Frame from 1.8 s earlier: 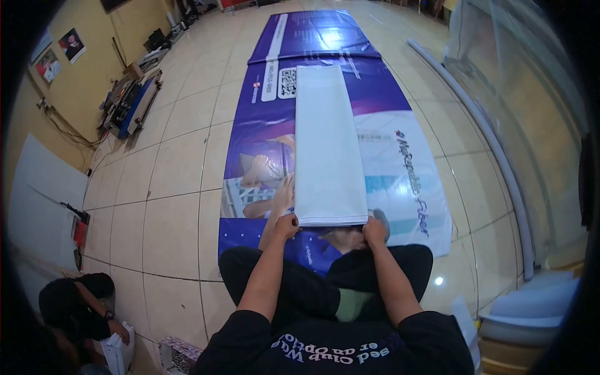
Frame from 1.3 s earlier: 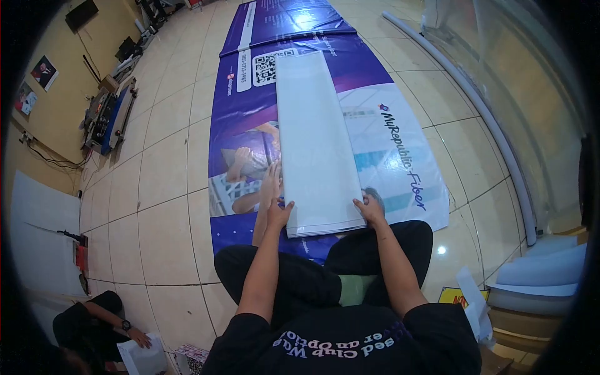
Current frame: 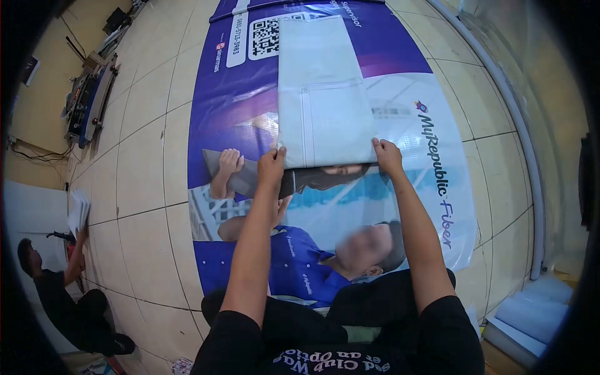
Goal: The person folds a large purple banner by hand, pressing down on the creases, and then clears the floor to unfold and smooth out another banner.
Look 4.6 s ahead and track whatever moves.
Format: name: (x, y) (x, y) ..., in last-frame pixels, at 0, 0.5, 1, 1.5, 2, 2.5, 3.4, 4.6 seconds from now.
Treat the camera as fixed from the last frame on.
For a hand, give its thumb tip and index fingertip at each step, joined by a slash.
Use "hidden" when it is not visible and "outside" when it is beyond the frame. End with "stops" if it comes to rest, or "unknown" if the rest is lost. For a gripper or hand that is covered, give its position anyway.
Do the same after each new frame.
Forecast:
folded white banner: (323, 98) (328, 116) (329, 128) (326, 123) (322, 78) (345, 159) (355, 207) (368, 165)
left hand: (285, 149)/(281, 160) (282, 189)/(279, 184) (284, 211)/(279, 215) (273, 182)/(268, 148) (270, 102)/(280, 116) (286, 200)/(282, 189) (287, 246)/(284, 246) (307, 185)/(297, 186)
right hand: (374, 140)/(378, 148) (381, 187)/(383, 193) (381, 202)/(386, 203) (397, 185)/(380, 150) (385, 95)/(367, 106) (396, 207)/(400, 205) (396, 268)/(398, 260) (405, 197)/(409, 196)

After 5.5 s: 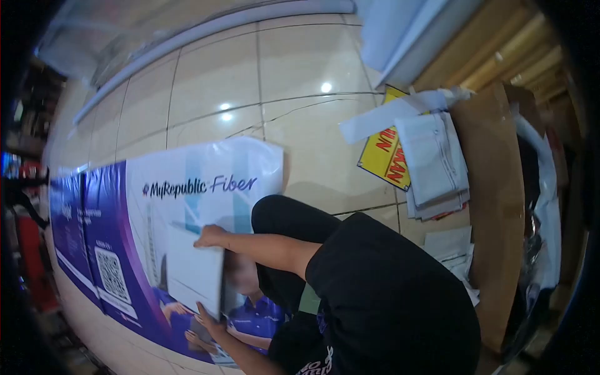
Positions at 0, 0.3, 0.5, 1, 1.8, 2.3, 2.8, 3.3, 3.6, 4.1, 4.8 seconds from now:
folded white banner: (195, 267) (198, 259) (168, 211) (305, 315) (306, 246) (519, 190) (480, 208) outside outside outside hidden
large purple printed banner: (145, 239) (145, 239) (145, 239) (145, 239) (145, 239) (145, 239) (145, 239) (145, 239) (147, 329) (140, 327) outside
left hand: (201, 303)/(204, 302) (192, 299)/(190, 298) (157, 294)/(146, 284) (226, 302)/(247, 279) (281, 289)/(242, 279) (538, 173)/(570, 139) (210, 365)/(197, 358) outside (282, 367)/(283, 363) (277, 373)/(279, 371) outside
right hand: (198, 250)/(207, 235) (210, 243)/(212, 231) (230, 222)/(216, 184) (347, 258)/(328, 269) (302, 166)/(288, 156) (463, 209)/(465, 187) (436, 190)/(439, 179) (332, 175)/(331, 166) (259, 164)/(270, 149) (283, 168)/(286, 158) unknown

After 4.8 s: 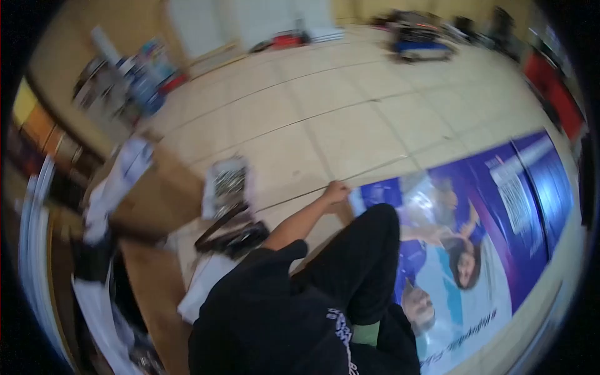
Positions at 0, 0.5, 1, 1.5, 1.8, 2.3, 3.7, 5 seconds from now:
large purple printed banner: (478, 230) (451, 233) stops
long white paper sheet: hidden (118, 177) (127, 165) (127, 167) (127, 169) (126, 168) (149, 210) (395, 169)
left hand: (347, 188)/(344, 193) (132, 149)/(124, 147) (114, 182)/(111, 184) (124, 181)/(112, 184) (128, 186)/(115, 182) (121, 189)/(117, 189) (158, 187)/(140, 174) unknown

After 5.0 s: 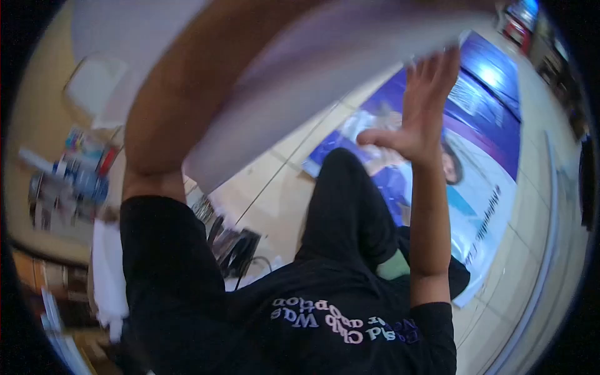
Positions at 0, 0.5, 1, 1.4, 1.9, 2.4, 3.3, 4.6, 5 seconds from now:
large purple printed banner: (464, 145) (464, 145) (464, 145) (464, 145) (464, 145) (464, 145) (461, 126) (515, 124) (489, 124)
long white paper sheet: (300, 84) (450, 138) (510, 136) (479, 234) (460, 259) (434, 188) (451, 151) stops
right hand: (380, 118)/(439, 32) (498, 202)/(494, 192) (539, 191)/(538, 178) (496, 292)/(501, 283) (463, 314)/(474, 305) (484, 257)/(489, 245) (462, 291)/(466, 299) (497, 300)/(497, 299) (522, 278)/(517, 282)

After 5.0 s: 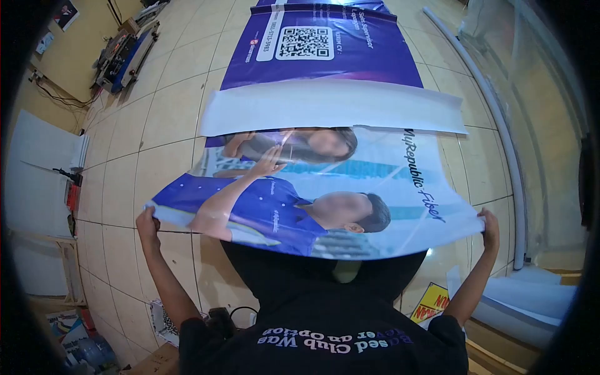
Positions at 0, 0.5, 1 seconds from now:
large purple printed banner: (323, 136) (316, 69) (322, 105)
left hand: (153, 205)/(154, 214) (191, 90)/(197, 95) (208, 160)/(206, 164)
right hand: (484, 208)/(479, 214) (457, 110)/(450, 114) (436, 167)/(437, 170)

